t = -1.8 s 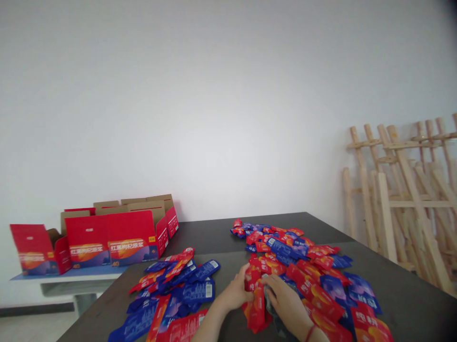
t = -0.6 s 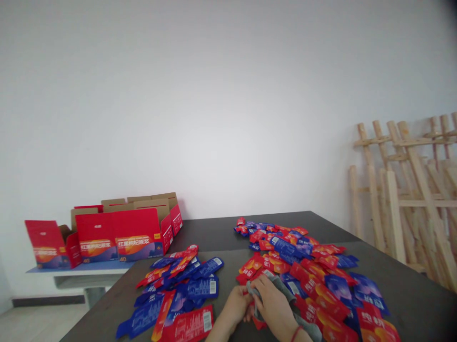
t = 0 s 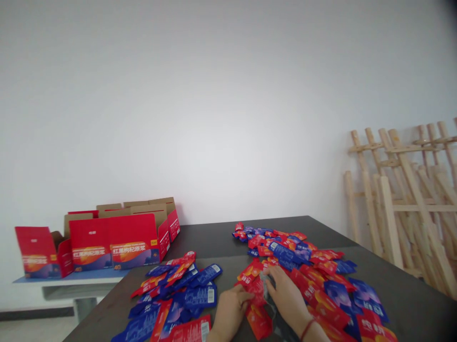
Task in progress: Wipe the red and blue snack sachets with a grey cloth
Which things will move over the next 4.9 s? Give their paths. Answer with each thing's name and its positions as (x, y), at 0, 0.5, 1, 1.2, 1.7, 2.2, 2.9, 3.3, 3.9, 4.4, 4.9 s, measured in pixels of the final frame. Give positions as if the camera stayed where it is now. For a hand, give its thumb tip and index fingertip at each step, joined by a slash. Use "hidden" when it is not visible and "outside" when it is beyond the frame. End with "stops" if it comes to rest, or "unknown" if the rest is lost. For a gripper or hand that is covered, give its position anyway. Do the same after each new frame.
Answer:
grey cloth: (275, 309) (276, 314) (277, 316) (277, 321) (290, 306) (283, 292) (285, 285) (278, 285) (280, 283) (284, 290) (286, 287)
red snack sachet: (256, 293) (257, 304) (209, 302) (217, 307) (205, 308) stops
red snack sachet: (259, 321) (259, 321) (259, 321) (259, 321) (258, 318) (259, 305) (249, 288) (244, 286) (245, 285) (205, 283) (198, 287)
left hand: (247, 305)/(258, 302) (237, 298)/(250, 294) (185, 307)/(196, 299) (202, 308)/(212, 303) (246, 301)/(251, 300) (246, 285)/(248, 291) (246, 287)/(246, 281) (245, 285)/(246, 278) (241, 284)/(243, 274) (192, 283)/(192, 270) (188, 289)/(191, 276)
right hand: (269, 281)/(264, 278) (278, 300)/(272, 300) (277, 302)/(272, 302) (275, 304)/(271, 305) (256, 333)/(258, 309) (272, 316)/(259, 301) (261, 283)/(254, 275) (254, 288)/(247, 277) (257, 283)/(250, 273) (266, 289)/(261, 286) (265, 294)/(258, 291)

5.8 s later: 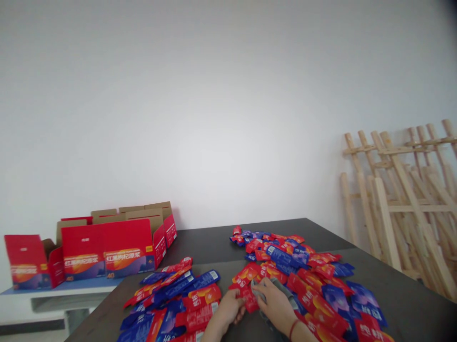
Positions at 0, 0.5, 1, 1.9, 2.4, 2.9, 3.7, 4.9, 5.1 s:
grey cloth: (275, 293) (282, 293) (269, 315) (270, 318) (270, 297) (266, 313) (268, 310) (261, 306) (272, 299)
red snack sachet: (248, 298) (247, 293) (242, 288) (241, 301) (234, 301) (229, 298) (211, 296) (205, 297) (205, 297)
red snack sachet: (246, 276) (246, 276) (246, 276) (246, 276) (246, 276) (246, 276) (246, 276) (251, 305) (245, 312)
left hand: (248, 300)/(247, 303) (243, 299)/(243, 298) (233, 297)/(240, 302) (238, 302)/(240, 293) (241, 305)/(246, 296) (219, 291)/(226, 290) (236, 291)/(235, 282) (250, 318)/(256, 307) (249, 322)/(256, 315)
right hand: (259, 298)/(251, 289) (261, 293)/(254, 287) (258, 281)/(253, 274) (252, 295)/(247, 291) (250, 304)/(244, 300) (263, 296)/(260, 296) (260, 298)/(258, 300) (257, 300)/(251, 296) (253, 312)/(245, 307)

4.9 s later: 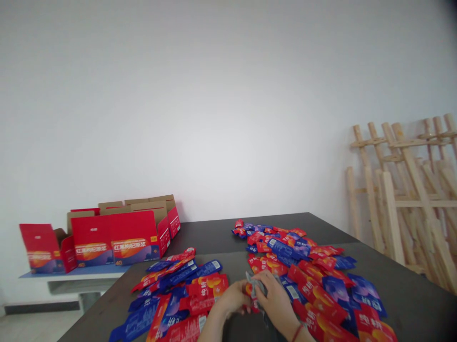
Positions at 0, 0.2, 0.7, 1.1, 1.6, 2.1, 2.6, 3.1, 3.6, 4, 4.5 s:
grey cloth: (261, 294) (272, 288) (273, 305) (271, 285) (271, 305) (270, 285) (264, 287) (264, 295) (260, 295) (260, 296) (259, 292)
red snack sachet: (251, 293) (246, 299) (251, 285) (242, 285) (241, 272) (240, 280) (242, 282) (243, 282) (192, 271) (188, 282) (197, 278)
left hand: (250, 305)/(256, 295) (250, 309)/(256, 302) (242, 290)/(245, 284) (242, 284)/(243, 281) (232, 276)/(237, 274) (237, 281)/(241, 284) (234, 279)/(237, 282) (227, 279)/(233, 274) (180, 271)/(186, 264) (210, 273)/(214, 269) (264, 270)/(254, 252)
right hand: (257, 288)/(251, 285) (253, 299)/(245, 295) (270, 280)/(267, 280) (254, 291)/(248, 287) (267, 274)/(263, 277) (250, 284)/(244, 277) (252, 284)/(246, 276) (261, 287)/(257, 286) stops

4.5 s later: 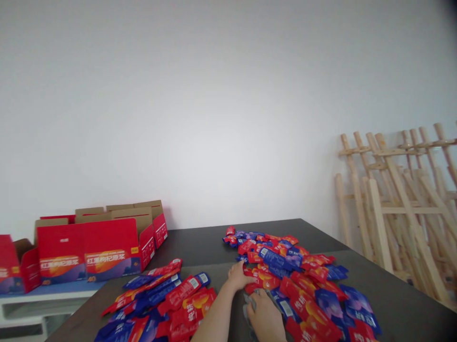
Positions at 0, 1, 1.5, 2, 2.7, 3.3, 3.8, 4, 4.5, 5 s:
grey cloth: (250, 310) (256, 315) (264, 300) (259, 319) (259, 320) (262, 328) (264, 307) (247, 305) (262, 322) (267, 305)
red snack sachet: (251, 280) (238, 298) (218, 332) stops
red snack sachet: (258, 278) (244, 285) (233, 312) (238, 301) (234, 292) (238, 298) (231, 288) (230, 291) (235, 297) (232, 296)
left hand: (255, 283)/(246, 263) (236, 305)/(235, 286) (240, 312)/(245, 300) (237, 309)/(239, 291) (228, 295)/(233, 294) (220, 289)/(228, 289) (216, 287)/(216, 272) (221, 290)/(225, 274) (218, 291)/(223, 273) (215, 287)/(220, 272)
right hand: (252, 303)/(249, 303) (259, 295)/(254, 295) (244, 310)/(234, 300) (250, 289)/(245, 287) (255, 293)/(252, 298) (248, 293)/(243, 295) (261, 274)/(257, 270) (240, 290)/(236, 277) (259, 295)/(254, 296) (250, 305)/(244, 301)

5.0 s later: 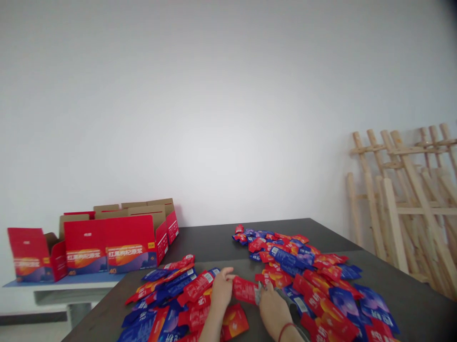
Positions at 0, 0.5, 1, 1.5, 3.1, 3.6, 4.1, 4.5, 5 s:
grey cloth: (280, 300) (264, 305) (263, 304) (266, 300) (269, 296) (280, 304) (278, 304) (264, 297) (265, 299)
red snack sachet: (245, 291) (206, 273) (214, 268) stops
red snack sachet: (271, 277) (271, 277) (271, 277) (267, 276) (251, 300) (253, 280) (253, 294) (247, 294) (249, 292)
left hand: (228, 282)/(233, 268) (194, 277)/(201, 269) (240, 272)/(241, 267) (259, 285)/(259, 281) (248, 301)/(248, 307) (242, 291)/(249, 292) (234, 290)/(244, 287) (238, 294)/(245, 293) (233, 286)/(239, 286)
right hand: (263, 299)/(257, 296) (266, 297)/(261, 295) (265, 298)/(261, 298) (271, 295)/(263, 291) (266, 301)/(256, 291) (275, 276)/(269, 277) (274, 279)/(270, 278) (254, 294)/(250, 292) (265, 293)/(261, 293)

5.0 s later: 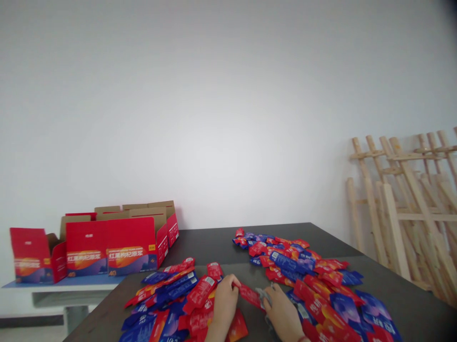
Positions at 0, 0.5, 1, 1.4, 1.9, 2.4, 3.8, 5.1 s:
grey cloth: (266, 303) (265, 303) (264, 301) (264, 302) (264, 300) (277, 301) hidden (271, 278)
red snack sachet: (250, 295) (236, 285) (206, 267) (213, 259) (208, 264) stops
blue snack sachet: hidden (257, 260) (257, 260) (257, 260) (257, 259) (259, 297) (247, 293) (243, 284)
left hand: (234, 289)/(240, 290) (225, 280)/(230, 278) (197, 273)/(200, 274) (219, 270)/(221, 272) (252, 262)/(256, 265) (246, 284)/(249, 290) (234, 293)/(238, 286) (230, 270)/(242, 282)
right hand: (266, 297)/(262, 297) (267, 300)/(264, 303) (267, 300)/(261, 297) (266, 300)/(261, 302) (268, 303)/(262, 299) (278, 289)/(272, 280) unknown

